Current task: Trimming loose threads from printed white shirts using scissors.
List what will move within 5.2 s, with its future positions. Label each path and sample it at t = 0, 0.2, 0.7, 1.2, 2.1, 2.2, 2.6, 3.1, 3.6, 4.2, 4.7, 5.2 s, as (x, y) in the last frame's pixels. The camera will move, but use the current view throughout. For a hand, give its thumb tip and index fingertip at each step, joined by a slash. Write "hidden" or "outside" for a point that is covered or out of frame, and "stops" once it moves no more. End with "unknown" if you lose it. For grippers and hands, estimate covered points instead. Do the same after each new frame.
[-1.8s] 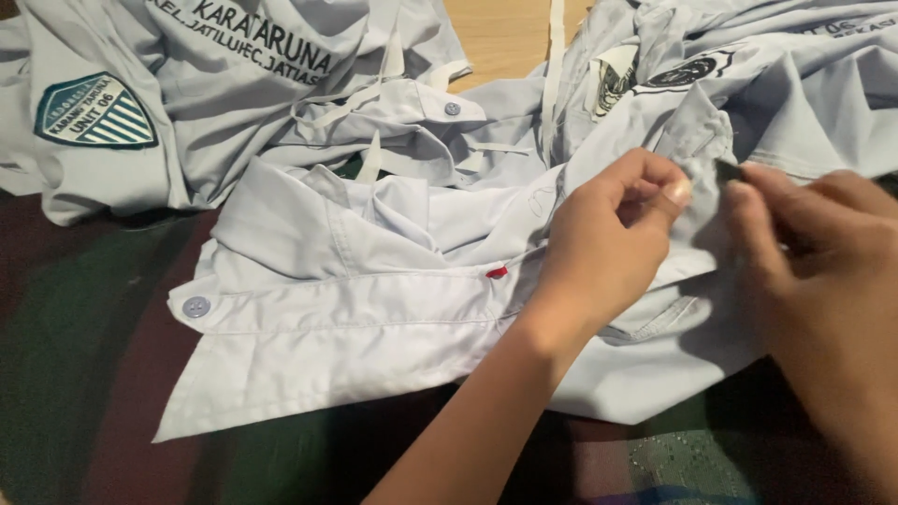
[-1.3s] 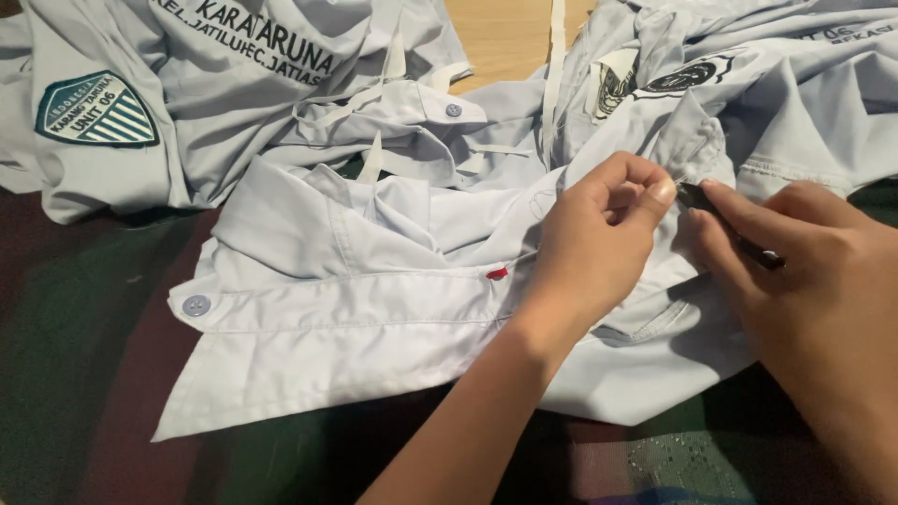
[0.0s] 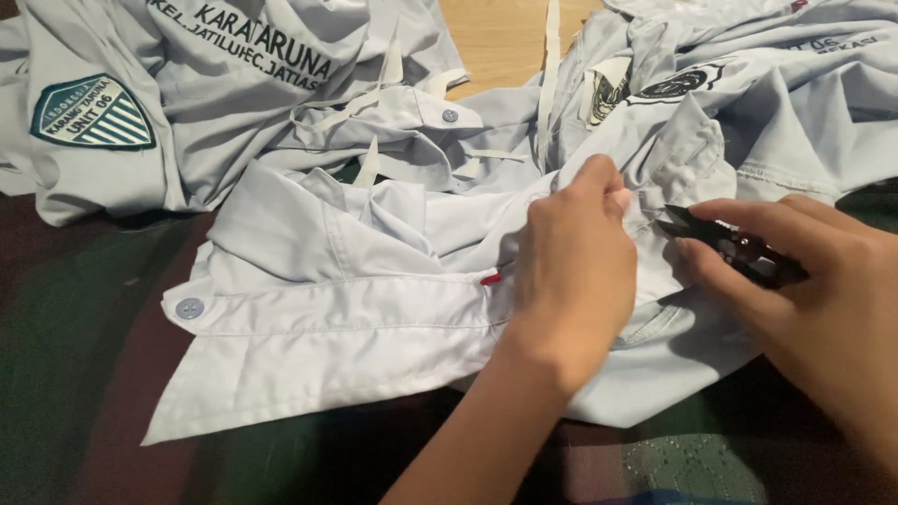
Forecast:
black thread snips: (727, 243) (726, 244) (708, 234) (684, 235) (570, 258) (572, 254) (579, 265) (727, 111) (707, 153) (685, 166) stops
white shirt with round black emblem: (498, 274) (503, 275) (508, 269) (544, 267) (512, 288) (511, 290) (499, 279) (525, 234) (527, 208) (568, 216) (564, 217) (554, 215)
left hand: (607, 200)/(619, 213) (633, 184)/(639, 200) (628, 186)/(631, 199) (515, 99)/(529, 116) (545, 50)/(563, 32) (544, 54)/(554, 67) (477, 12)/(479, 12) (461, 263)/(453, 208) (468, 226)/(444, 143) (535, 196)/(531, 198) (513, 196)/(507, 182) (470, 140)/(468, 136)
right hand: (680, 249)/(693, 214) (683, 248)/(696, 213) (680, 231)/(685, 208) (631, 233)/(632, 190) (534, 257)/(531, 246) (539, 255)/(540, 247) (547, 272)/(540, 269) (659, 141)/(679, 132) (693, 187)/(668, 152) (680, 196)/(651, 171) stops

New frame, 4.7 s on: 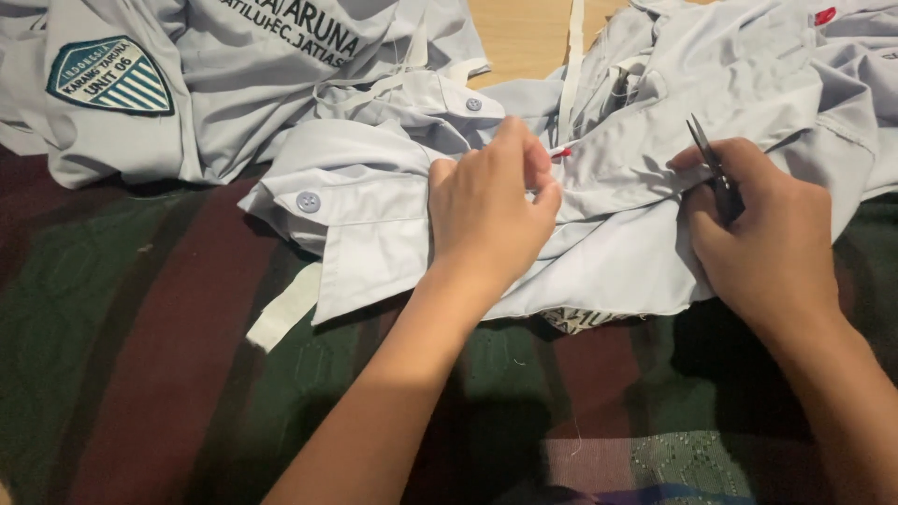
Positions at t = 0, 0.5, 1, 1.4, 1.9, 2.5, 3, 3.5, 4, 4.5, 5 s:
black thread snips: (717, 174) (717, 173) (545, 224) (512, 257) (483, 366) (688, 128) (783, 228) (817, 179) (740, 146) (821, 132) hidden
white shirt with round black emblem: (589, 210) (577, 209) (526, 209) (532, 203) (533, 235) (554, 239) (573, 249) (607, 227) (618, 240) (616, 262) (636, 234)
left hand: (543, 186)/(538, 171) (507, 126)/(504, 122) (239, 114)/(225, 134) (339, 207)/(343, 217) (333, 183)/(341, 190) (630, 246)/(587, 169) (781, 157)/(671, 142) (669, 0)/(605, 68) (738, 159)/outside (702, 165)/(675, 133) (640, 89)/(642, 129)
right hand: (707, 202)/(681, 173) (704, 198)/(681, 172) (482, 265)/(485, 190) (508, 270)/(478, 238) (468, 382)/(461, 344) (584, 163)/(695, 142) (755, 199)/(733, 205) (701, 162)/(692, 171) (675, 160)/(656, 149) (723, 114)/(729, 148) (771, 118)/(721, 134)

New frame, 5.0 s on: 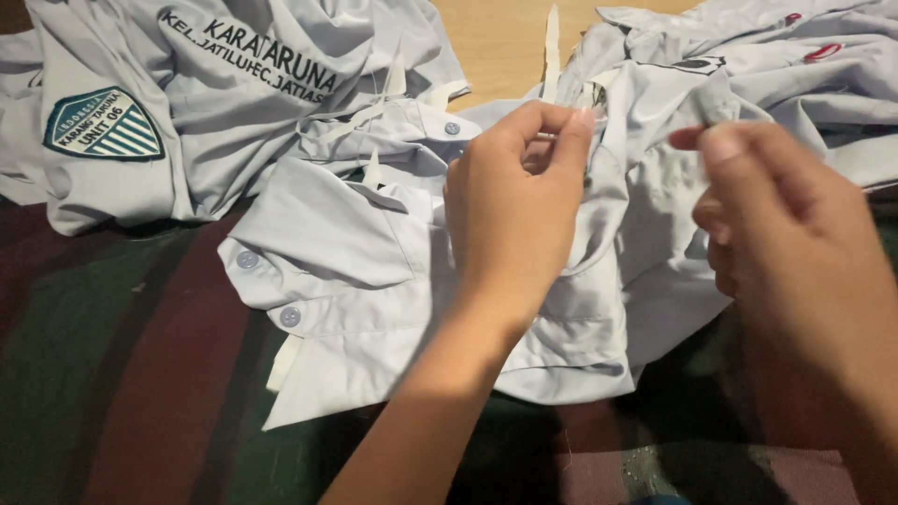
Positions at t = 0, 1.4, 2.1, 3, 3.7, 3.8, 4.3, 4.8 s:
black thread snips: hidden (628, 174) (686, 185) hidden (745, 222) (745, 220) (742, 221) (861, 135)
white shirt with round black emblem: (596, 252) (576, 253) (581, 254) (541, 261) (542, 267) (541, 267) (543, 266) (578, 252)
left hand: (585, 117)/(593, 153) (567, 91)/(565, 120) (569, 92)/(584, 112) (692, 120)/(690, 156) (702, 135)/(697, 173) (702, 132)/(701, 169) (708, 129)/(701, 173) (470, 77)/(471, 104)
right hand: (710, 138)/(670, 153) (602, 173)/(607, 128) (599, 153)/(649, 138) (752, 185)/(759, 174) (710, 221)/(726, 195) (712, 223)/(723, 198) (708, 224)/(724, 184) (804, 125)/(781, 178)

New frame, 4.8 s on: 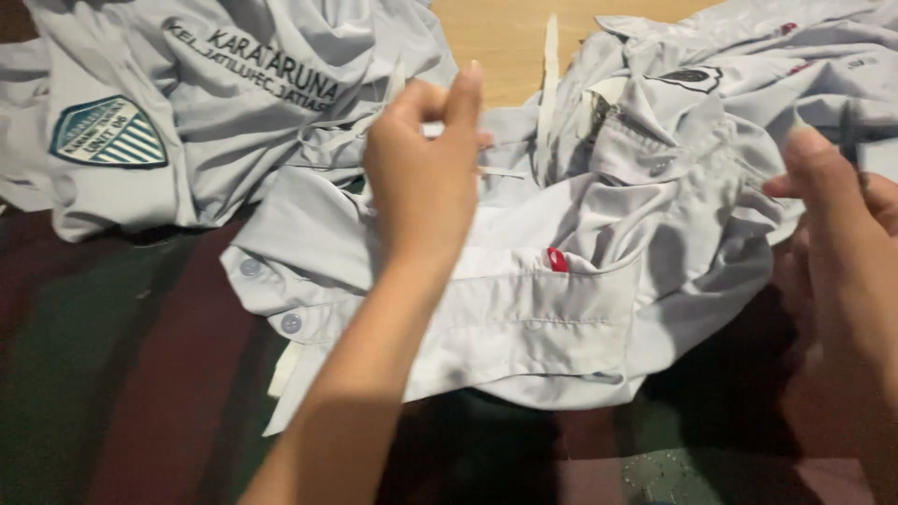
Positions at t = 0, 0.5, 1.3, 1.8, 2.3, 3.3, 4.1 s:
black thread snips: (850, 147) (795, 165) (831, 137) (889, 222) (878, 70) outside (785, 132)
white shirt with round black emblem: (575, 260) (612, 254) (532, 230) (596, 212) (529, 221) (570, 212) (548, 213)
left hand: (469, 89)/(470, 114) (628, 212)/(597, 174) (386, 66)/(373, 20) (568, 221)/(587, 218) (647, 326)/(656, 321) (751, 155)/(783, 123) (717, 94)/(736, 108)
right hand: (796, 137)/(773, 188) (688, 166)/(716, 151) (768, 156)/(795, 130) (776, 245)/(769, 227) (871, 53)/(860, 39) (794, 104)/(793, 117) (761, 140)/(768, 93)

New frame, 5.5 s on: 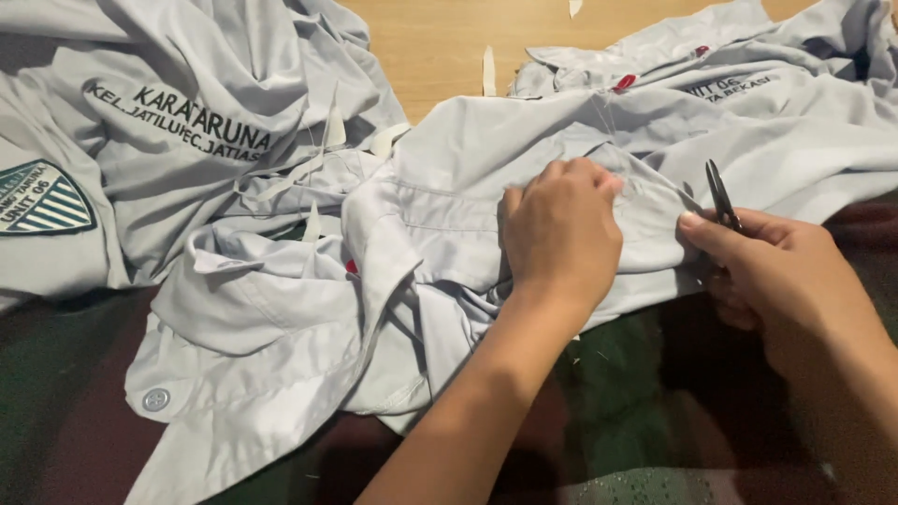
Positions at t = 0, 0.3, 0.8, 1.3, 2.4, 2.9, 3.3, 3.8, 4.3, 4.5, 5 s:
black thread snips: (724, 208) (721, 207) (731, 210) (731, 211) (631, 191) (611, 184) (687, 150) (723, 187) (568, 179) (561, 150) (636, 169)
white shirt with round black emblem: (491, 252) (516, 247) (501, 246) (516, 253) (509, 253) (502, 250) (506, 251) (520, 241) (484, 259) (464, 263) (493, 281)
left hand: (608, 181)/(603, 187) (463, 114)/(474, 117) (638, 195)/(633, 192) (396, 41)/(416, 60) (564, 156)/(567, 176) (548, 149)/(553, 177) (447, 145)/(337, 49) (525, 200)/(503, 172) (435, 102)/(448, 117) (333, 88)/(329, 81) (546, 218)/(514, 144)
right hand: (682, 222)/(688, 242) (684, 221)/(690, 243) (689, 230)/(706, 254) (689, 232)/(707, 254) (603, 204)/(610, 173) (596, 191)/(593, 168) (612, 158)/(678, 139) (647, 192)/(693, 167) (502, 210)/(511, 182) (517, 199)/(507, 133) (583, 171)/(597, 177)

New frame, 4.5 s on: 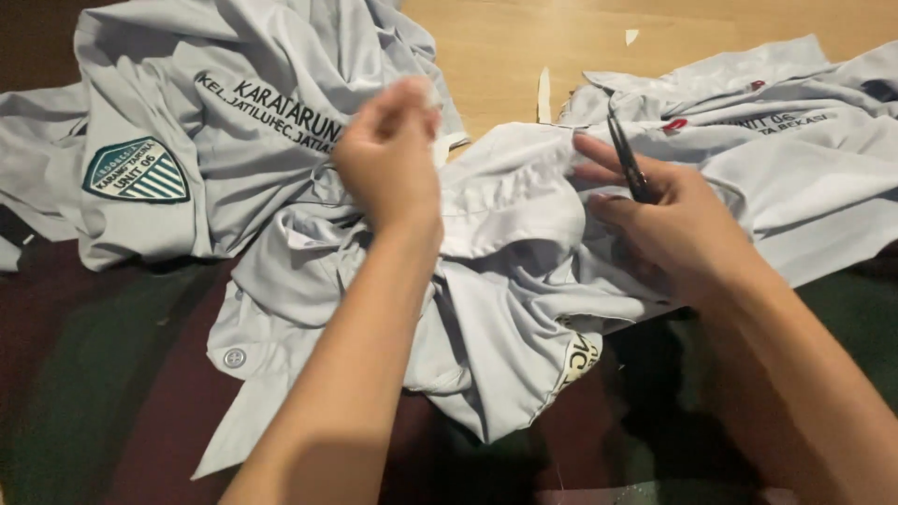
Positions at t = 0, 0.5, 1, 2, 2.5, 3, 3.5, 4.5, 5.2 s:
black thread snips: (630, 166) (699, 189) (720, 182) (847, 198) hidden hidden hidden (504, 274) (551, 339)
white shirt with round black emblem: (533, 260) (557, 279) (572, 275) (517, 218) (507, 240) (499, 254) (491, 270) (510, 270) (493, 307)
left hand: (423, 94)/(419, 87) (610, 227)/(585, 157) (577, 250)/(592, 225) (251, 194)/(261, 181) (185, 291)/(199, 278) (419, 280)/(377, 262) (538, 361)/(542, 297) (319, 102)/(346, 78) (349, 252)/(347, 233)
right hand: (584, 207)/(577, 147) (646, 188)/(660, 194) (672, 148)/(646, 198) (796, 160)/(861, 169) (835, 320)/(861, 310) unknown

